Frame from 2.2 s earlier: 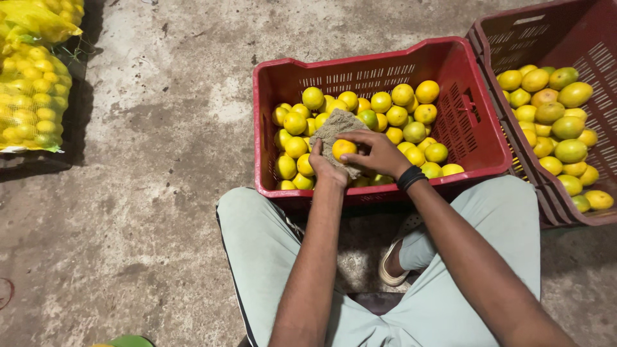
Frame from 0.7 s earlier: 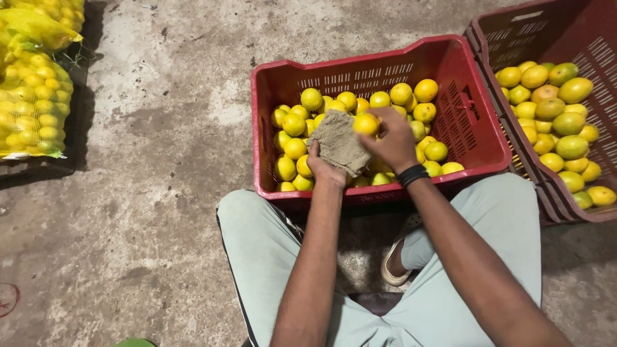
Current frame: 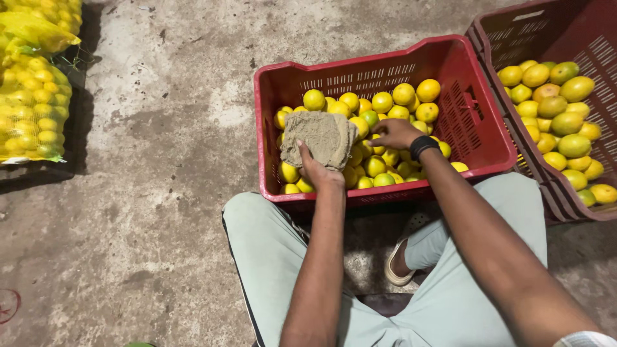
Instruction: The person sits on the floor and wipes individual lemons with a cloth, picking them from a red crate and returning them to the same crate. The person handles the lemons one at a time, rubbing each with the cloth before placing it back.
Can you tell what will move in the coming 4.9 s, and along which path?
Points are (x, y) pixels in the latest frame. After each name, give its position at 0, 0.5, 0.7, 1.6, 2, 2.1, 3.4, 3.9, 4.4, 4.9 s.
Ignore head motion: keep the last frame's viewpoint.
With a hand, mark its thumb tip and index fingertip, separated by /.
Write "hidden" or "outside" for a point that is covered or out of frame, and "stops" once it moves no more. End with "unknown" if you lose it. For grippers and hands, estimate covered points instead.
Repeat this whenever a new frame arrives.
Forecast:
grey-beige cloth: (318, 139) (306, 137) (309, 138) (332, 137) (336, 133) (336, 130) (329, 132) stops
greenish-yellow lemon: hidden hidden (355, 110) (345, 129) (349, 140) (347, 143) (338, 151) (336, 147) (340, 149) (333, 145)
left hand: (299, 142)/(305, 139) (287, 140)/(292, 137) (285, 147)/(296, 132) (315, 135)/(332, 122) (323, 133)/(342, 123) (322, 136)/(341, 127) (313, 144)/(332, 134) (312, 143)/(327, 131) stops
right hand: (365, 141)/(372, 125) (347, 137)/(339, 118) (348, 126)/(349, 101) (347, 144)/(352, 118) (352, 143)/(352, 124) (354, 140)/(349, 125) (341, 161)/(340, 136) (342, 157)/(343, 132) (338, 160)/(336, 132) (341, 158)/(342, 133)

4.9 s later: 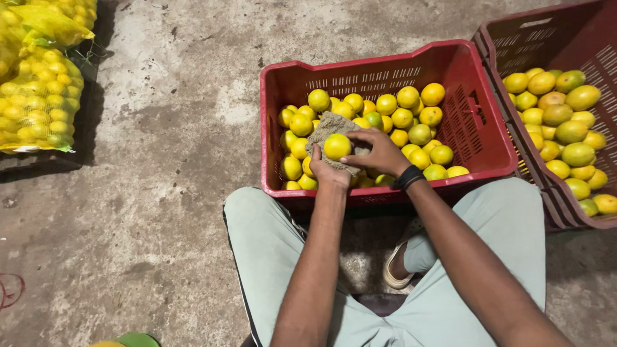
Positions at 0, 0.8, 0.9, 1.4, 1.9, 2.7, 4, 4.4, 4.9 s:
greenish-yellow lemon: (337, 147) (348, 137) (342, 144) (348, 145) (341, 138) (342, 146) (346, 136) (346, 144) (342, 149)

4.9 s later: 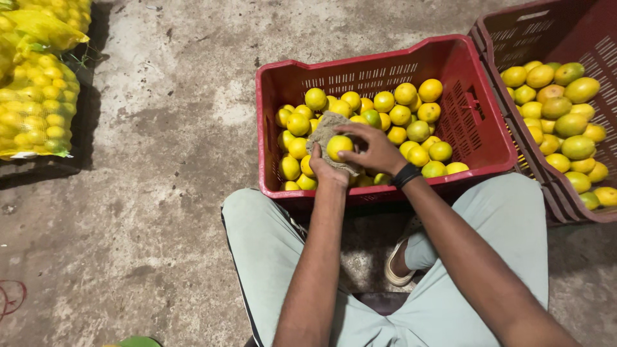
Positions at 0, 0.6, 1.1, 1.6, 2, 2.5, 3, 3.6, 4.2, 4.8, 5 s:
greenish-yellow lemon: (339, 148) (344, 140) (345, 133) (349, 133) (354, 127) (353, 130) (349, 137) (340, 147) (352, 134) (351, 125) (348, 141)
left hand: (317, 145)/(333, 134) (316, 138)/(333, 128) (322, 135)/(339, 129) (323, 135)/(343, 130) (322, 134)/(341, 127) (321, 135)/(341, 128) (321, 139)/(339, 130) stops
right hand: (341, 157)/(336, 130) (338, 155)/(339, 126) (340, 149)/(343, 120) (343, 149)/(345, 117) (344, 145)/(348, 115) (348, 141)/(354, 118) (349, 150)/(346, 123) (344, 156)/(341, 130) (343, 146)/(356, 121) (345, 145)/(349, 120) (343, 154)/(345, 121)

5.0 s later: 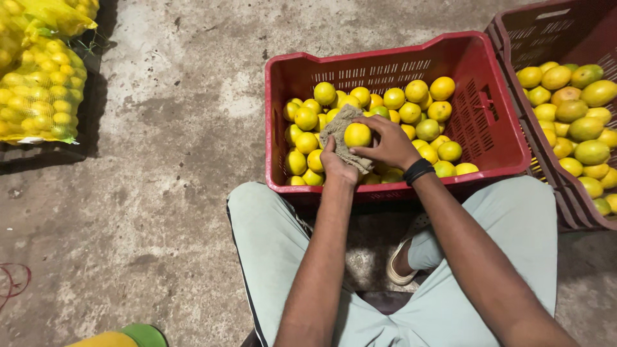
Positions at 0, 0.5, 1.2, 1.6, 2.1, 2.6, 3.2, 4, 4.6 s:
greenish-yellow lemon: (358, 136) (357, 131) (352, 142) (357, 135) (351, 142) (354, 142) (361, 130) (357, 133) (395, 103)
right hand: (352, 149)/(356, 116) (350, 147)/(355, 119) (357, 145)/(352, 125) (357, 144)/(357, 115) (354, 153)/(348, 124) (352, 150)/(350, 125) (354, 145)/(360, 120) (353, 149)/(353, 121) (386, 113)/(401, 92)

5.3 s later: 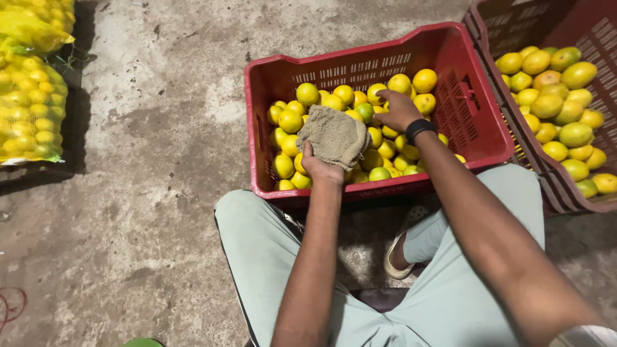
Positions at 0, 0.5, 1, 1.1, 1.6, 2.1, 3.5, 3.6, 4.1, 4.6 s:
golden-yellow lemon: hidden (362, 120) (351, 123) (343, 132) (338, 140) (345, 126) (335, 143) (340, 132) (336, 136) (337, 151)
left hand: (306, 141)/(321, 127) (302, 145)/(313, 130) (323, 129)/(341, 121) (319, 130)/(339, 121) (316, 132)/(337, 124) (317, 135)/(334, 123) (315, 140)/(334, 133) (315, 138)/(331, 126) (315, 138)/(333, 126) (316, 140)/(335, 131)
right hand: (372, 116)/(374, 93) (358, 134)/(358, 110) (357, 141)/(355, 106) (346, 148)/(343, 117) (334, 155)/(335, 127) (340, 142)/(346, 112) (341, 144)/(339, 124) (342, 136)/(349, 114) (343, 136)/(347, 117) (338, 145)/(335, 129)

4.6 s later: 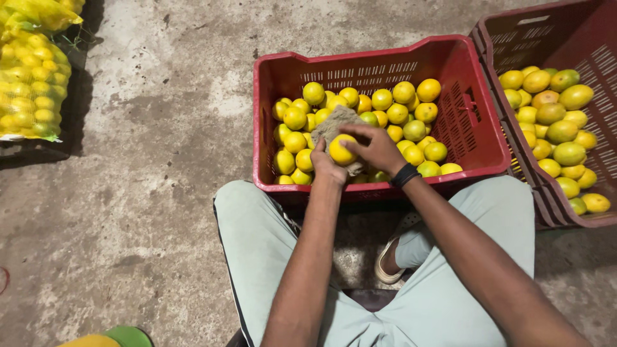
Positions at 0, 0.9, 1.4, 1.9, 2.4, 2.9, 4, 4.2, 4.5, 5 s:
golden-yellow lemon: (344, 149) (355, 130) (359, 123) (359, 121) (353, 132) (347, 143) (358, 128) (346, 142) (361, 122) (354, 127)
right hand: (346, 143)/(343, 127) (349, 141)/(361, 120) (350, 141)/(357, 112) (351, 140)/(357, 109) (352, 143)/(355, 114) (348, 149)/(347, 121) (351, 145)/(355, 116) (348, 155)/(347, 122) (353, 143)/(361, 109) (351, 145)/(357, 108)

